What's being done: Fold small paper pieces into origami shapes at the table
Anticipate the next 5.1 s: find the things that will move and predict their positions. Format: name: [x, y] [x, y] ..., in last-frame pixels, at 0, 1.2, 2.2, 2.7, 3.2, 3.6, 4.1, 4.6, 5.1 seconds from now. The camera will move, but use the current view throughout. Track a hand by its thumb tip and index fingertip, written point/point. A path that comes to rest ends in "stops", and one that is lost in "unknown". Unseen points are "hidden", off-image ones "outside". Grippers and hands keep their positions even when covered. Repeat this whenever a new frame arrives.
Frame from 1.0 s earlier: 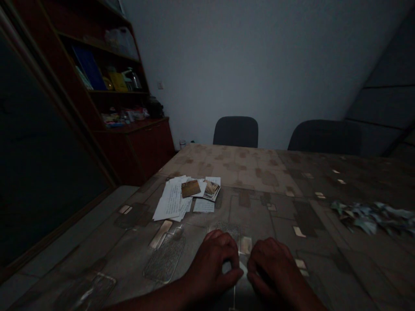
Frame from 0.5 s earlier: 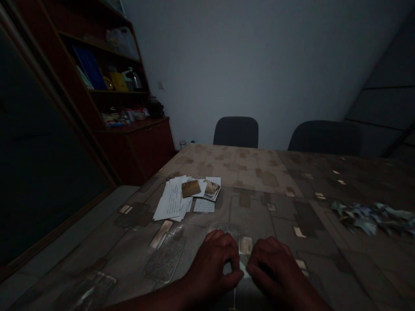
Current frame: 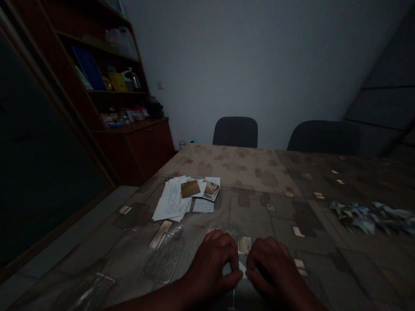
left hand: [236, 277]/[237, 273] [237, 274]/[239, 271] [237, 274]/[237, 263] [236, 271]/[237, 261] [238, 275]/[237, 263] [238, 274]/[237, 262] [245, 278]/[243, 272] [238, 264]/[239, 269] [243, 269]/[242, 266]
right hand: [252, 271]/[250, 271] [257, 277]/[252, 283] [261, 273]/[249, 277] [256, 272]/[241, 270] [261, 274]/[244, 275] [260, 277]/[245, 284] [265, 273]/[253, 281] [252, 281]/[248, 273] [255, 263]/[252, 270]

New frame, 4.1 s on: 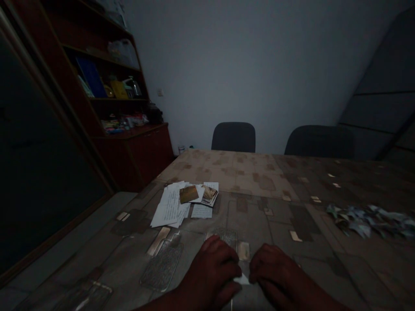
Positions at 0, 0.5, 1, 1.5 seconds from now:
small folded white paper piece: [243, 279] [241, 275] [240, 269] [241, 270]
left hand: [244, 285]/[241, 278] [236, 270]/[237, 276] [241, 275]/[240, 272] [229, 271]/[235, 275]
right hand: [264, 279]/[252, 288] [250, 288]/[246, 279] [253, 269]/[250, 276] [246, 270]/[251, 280]

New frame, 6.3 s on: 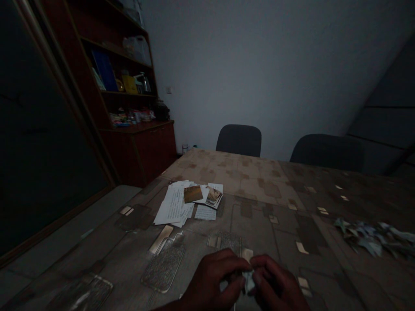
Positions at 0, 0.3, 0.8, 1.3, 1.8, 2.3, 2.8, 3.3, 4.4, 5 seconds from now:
small folded white paper piece: [248, 281] [249, 274] [249, 275] [249, 274] [246, 269] [247, 270] [248, 268] [248, 270] [250, 271] [249, 277]
left hand: [241, 282]/[253, 274] [241, 286]/[244, 277] [243, 287]/[244, 273] [242, 285]/[246, 272] [242, 274]/[240, 266] [243, 280]/[243, 271] [243, 284]/[244, 273] [247, 278]/[243, 270] [248, 275]/[240, 272] [246, 280]/[249, 278]
right hand: [253, 270]/[248, 276] [255, 268]/[248, 272] [253, 270]/[246, 270] [254, 268]/[247, 261] [251, 279]/[244, 257] [250, 275]/[245, 258] [251, 276]/[244, 258] [253, 275]/[243, 256] [254, 273]/[242, 256] [253, 277]/[242, 258]

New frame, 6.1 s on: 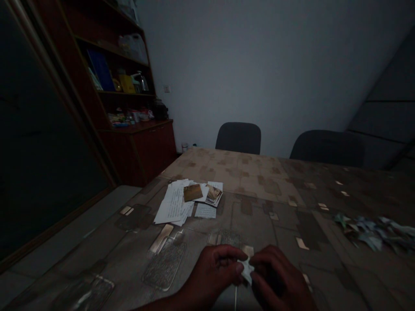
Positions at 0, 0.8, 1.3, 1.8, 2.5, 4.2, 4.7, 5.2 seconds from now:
small folded white paper piece: [247, 270] [246, 268] [246, 269] [244, 273] [250, 270] [247, 281] stops
left hand: [247, 268]/[245, 263] [243, 265]/[244, 261] [244, 275]/[239, 259] [242, 275]/[239, 266] [250, 277]/[245, 265] [248, 283]/[240, 279] [250, 278]/[242, 281] [244, 279]/[250, 286]
right hand: [255, 272]/[251, 271] [254, 277]/[250, 270] [250, 271]/[250, 272] [255, 270]/[252, 280] [253, 263]/[253, 275] [260, 287]/[251, 294] [253, 284]/[245, 291] [253, 280]/[253, 286]

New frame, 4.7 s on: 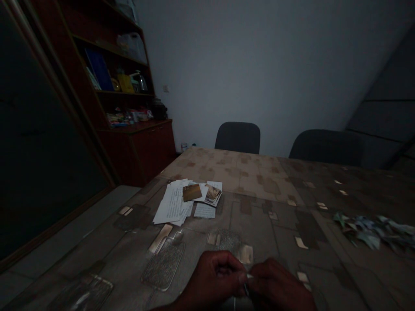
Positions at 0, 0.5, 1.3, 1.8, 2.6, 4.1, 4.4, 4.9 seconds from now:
small folded white paper piece: [248, 281] [247, 279] [245, 282] [246, 283] [246, 281] [247, 261] stops
left hand: [249, 277]/[241, 281] [243, 278]/[249, 286] [241, 278]/[243, 285] [236, 279]/[241, 283] [240, 278]/[238, 281] [250, 267]/[244, 252] [255, 264]/[249, 257] [241, 255]/[244, 260]
right hand: [252, 284]/[244, 291] [252, 280]/[252, 286] [254, 278]/[252, 288] [252, 279]/[252, 286] [252, 277]/[253, 284] [254, 252]/[256, 264] [257, 251]/[255, 266] [248, 266]/[250, 262]

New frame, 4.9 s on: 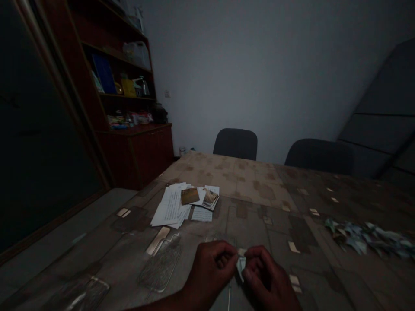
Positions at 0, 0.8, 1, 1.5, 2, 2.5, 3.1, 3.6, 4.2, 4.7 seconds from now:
small folded white paper piece: [241, 266] [242, 264] [242, 267] [243, 275] [242, 271] [246, 268] [244, 272] [243, 269] [244, 265] [243, 265]
left hand: [236, 258]/[239, 264] [236, 259]/[239, 268] [237, 257]/[238, 264] [241, 264]/[238, 270] [240, 284]/[239, 267] [241, 274]/[243, 262] [241, 274]/[245, 268] [246, 265]/[245, 264] [244, 261]/[245, 260] [244, 271]/[244, 261]
right hand: [243, 269]/[245, 265] [246, 270]/[242, 263] [246, 267]/[240, 263] [244, 268]/[242, 273] [248, 264]/[250, 279] [252, 257]/[251, 270] [252, 258]/[253, 263] [254, 260]/[247, 264] [245, 270]/[244, 258] [247, 266]/[245, 259]

